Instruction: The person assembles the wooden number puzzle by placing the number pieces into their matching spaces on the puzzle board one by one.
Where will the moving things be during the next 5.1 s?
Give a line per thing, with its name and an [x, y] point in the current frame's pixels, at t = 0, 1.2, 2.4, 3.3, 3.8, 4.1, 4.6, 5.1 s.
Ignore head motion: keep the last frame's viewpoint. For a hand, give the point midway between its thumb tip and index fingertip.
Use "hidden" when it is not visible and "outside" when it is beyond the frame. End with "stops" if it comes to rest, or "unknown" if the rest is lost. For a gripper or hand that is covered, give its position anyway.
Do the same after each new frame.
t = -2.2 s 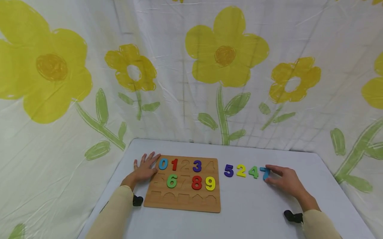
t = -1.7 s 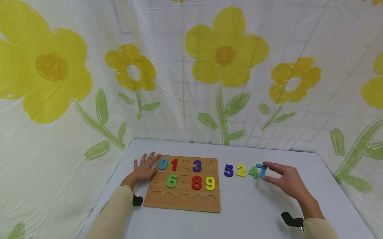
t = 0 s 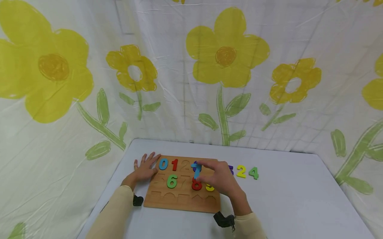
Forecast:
light blue number 7 piece: [197, 171] [185, 181] stops
right hand: [193, 171] [180, 181] [179, 183] [215, 171] [248, 170] [257, 172] [257, 172] [253, 172]

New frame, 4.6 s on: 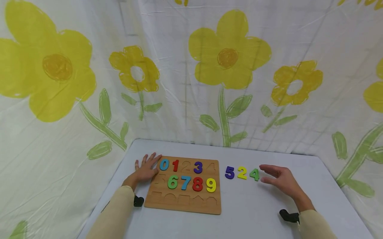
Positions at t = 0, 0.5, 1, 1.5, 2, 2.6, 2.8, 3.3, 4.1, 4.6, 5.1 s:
green number 4 piece: [255, 175] [255, 175] [255, 174] [255, 171] [247, 165] [231, 161] [225, 161] [216, 165] [211, 168] stops
right hand: [258, 174] [254, 174] [254, 174] [255, 171] [247, 165] [230, 162] [225, 162] [215, 165] [210, 168] stops

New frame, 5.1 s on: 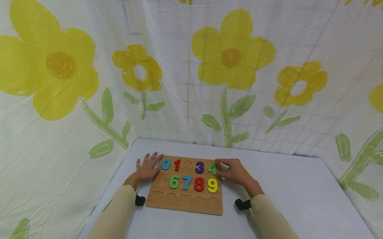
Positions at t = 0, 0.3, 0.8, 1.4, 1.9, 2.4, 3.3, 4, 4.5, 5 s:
yellow number 2 piece: [247, 171] [247, 171] [247, 171] [247, 171] [247, 171] [244, 174] [243, 170] [225, 160] [209, 157] [194, 158]
right hand: [213, 168] [220, 166] [235, 166] [246, 169] [243, 172] [242, 173] [241, 169] [224, 160] [208, 157] [193, 158]

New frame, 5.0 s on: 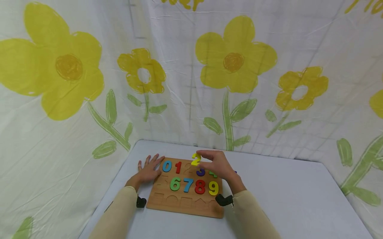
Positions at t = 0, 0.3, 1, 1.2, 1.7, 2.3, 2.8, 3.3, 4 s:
yellow number 2 piece: [196, 159] [191, 163] [188, 168] stops
right hand: [194, 160] [189, 162] [185, 167] [185, 168] [185, 168] [197, 162] [211, 161] [225, 165] [236, 171]

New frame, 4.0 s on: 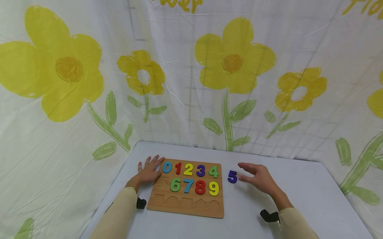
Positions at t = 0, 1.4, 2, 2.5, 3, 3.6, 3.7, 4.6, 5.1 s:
purple number 5 piece: [232, 177] [232, 176] [230, 173] [217, 167] [191, 165] [170, 175] [168, 177] [162, 183] [162, 184]
right hand: [236, 172] [231, 177] [229, 173] [214, 168] [189, 165] [167, 175] [165, 176] [157, 182] [157, 183]

